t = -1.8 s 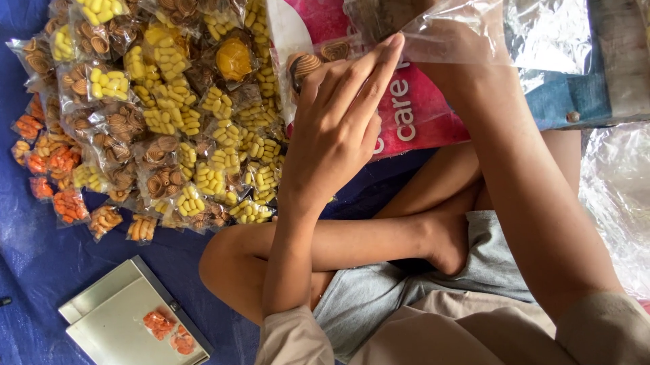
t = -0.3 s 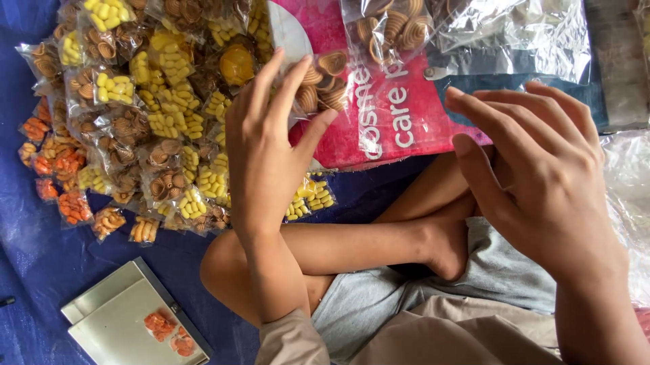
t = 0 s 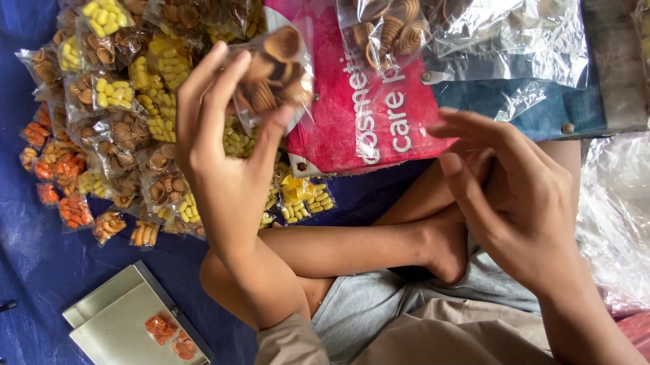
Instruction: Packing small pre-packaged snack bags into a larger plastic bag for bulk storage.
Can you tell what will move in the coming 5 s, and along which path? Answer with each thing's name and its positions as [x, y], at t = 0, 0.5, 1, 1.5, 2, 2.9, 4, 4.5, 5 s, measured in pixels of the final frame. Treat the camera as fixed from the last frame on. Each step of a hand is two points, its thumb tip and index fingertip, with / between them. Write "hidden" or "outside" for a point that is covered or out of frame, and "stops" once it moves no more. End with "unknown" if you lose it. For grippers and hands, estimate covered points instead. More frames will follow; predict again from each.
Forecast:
small packet of brown spiral snacks: [272, 76] [485, 121] [455, 124] [459, 118] [452, 86] [410, 35] [435, 135] [422, 111] [424, 114]
long clear plastic bag of snack packets: [384, 43] [384, 43] [386, 43] [383, 42] [382, 42] [359, 50] [381, 41] [371, 43] [371, 43]
left hand: [281, 106]/[241, 59] [421, 154]/[396, 73] [382, 96]/[375, 93] [380, 96]/[373, 96] [379, 97]/[374, 94] [379, 99]/[371, 97] [420, 119]/[437, 107] [412, 114]/[410, 86] [412, 120]/[414, 89]
right hand: [447, 158]/[444, 116] [490, 155]/[517, 104] [468, 138]/[464, 129] [463, 138]/[458, 127] [449, 109]/[445, 105] [403, 87]/[411, 67] [485, 165]/[532, 99] [475, 82]/[459, 45] [474, 79]/outside

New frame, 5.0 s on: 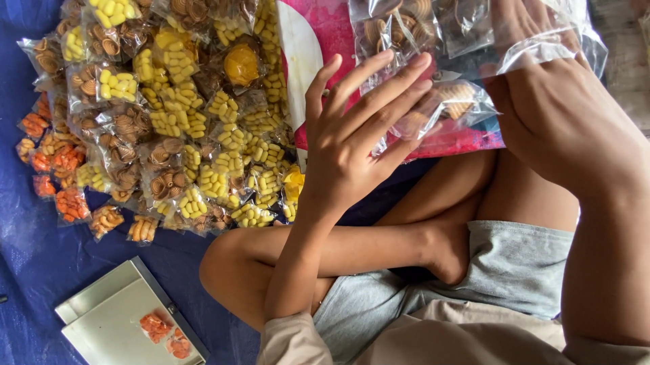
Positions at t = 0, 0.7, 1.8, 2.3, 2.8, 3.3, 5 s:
small packet of brown spiral snacks: [439, 107] [432, 106] [428, 125] [458, 261] [347, 158] [326, 120] [312, 115]
small packet of brown spiral snacks: hidden hidden [443, 46] [523, 164] [383, 103] [351, 64] [338, 58]
large crinkled clear plastic bag: [523, 35] [502, 36] [523, 37] [514, 44] stops
left hand: [425, 113]/[430, 82] [422, 124]/[419, 85] [434, 148]/[420, 121] [418, 257]/[452, 165] [343, 179]/[335, 96] [320, 141]/[326, 85] [307, 124]/[308, 63]
right hand: [487, 75]/outside [489, 87]/[417, 9] [477, 137]/[491, 150] [579, 176]/[582, 171] outside [528, 36]/[506, 4] unknown

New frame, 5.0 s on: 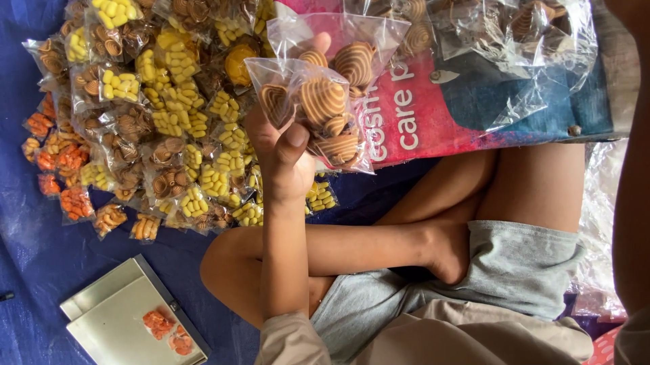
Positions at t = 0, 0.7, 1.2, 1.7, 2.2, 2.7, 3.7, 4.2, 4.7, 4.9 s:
small packet of brown spiral snacks: [313, 114] [314, 111] [315, 110] [362, 151] [343, 152] [358, 146] [351, 138] stops
small packet of brown spiral snacks: [339, 57] [342, 55] [343, 55] [392, 88] [466, 164] [452, 75] [426, 86] [430, 97] [457, 73] [448, 51]
large crinkled clear plastic bag: [513, 39] [513, 39] [513, 39] [513, 39] [513, 39] [513, 39] [513, 39] [513, 39] [513, 39] [529, 42]
left hand: [308, 123]/[309, 61] [309, 116]/[313, 56] [308, 116]/[320, 62] [352, 167]/[362, 90] [322, 155]/[354, 117] [341, 147]/[372, 133] [331, 137]/[355, 139] [333, 137]/[353, 140] [329, 136]/[356, 130] [330, 138]/[357, 134]

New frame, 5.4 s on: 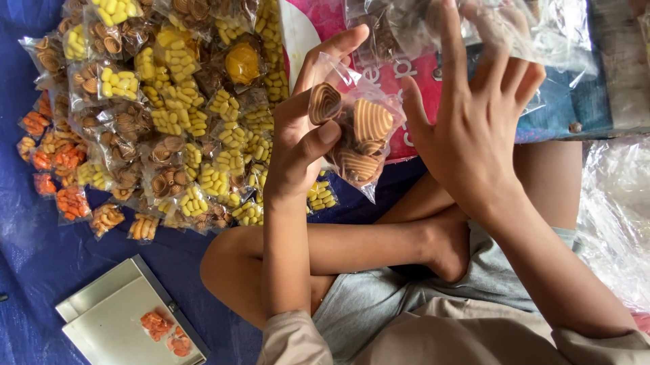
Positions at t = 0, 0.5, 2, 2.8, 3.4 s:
small packet of brown spiral snacks: [354, 128] [354, 129] [267, 97] [239, 118] [260, 119]
long clear plastic bag of snack packets: [384, 35] [389, 35] [376, 48] [393, 38] [393, 38]
large crinkled clear plastic bag: [528, 35] [540, 42] [531, 37] stops
left hand: [334, 129]/[362, 124] [334, 128]/[369, 107] [243, 124]/[267, 57] [227, 101]/[215, 109] [190, 72]/[161, 61]
right hand: [406, 75]/[449, 5] [388, 50]/outside [388, 44]/outside [367, 150]/[369, 147] [365, 159]/[357, 129]

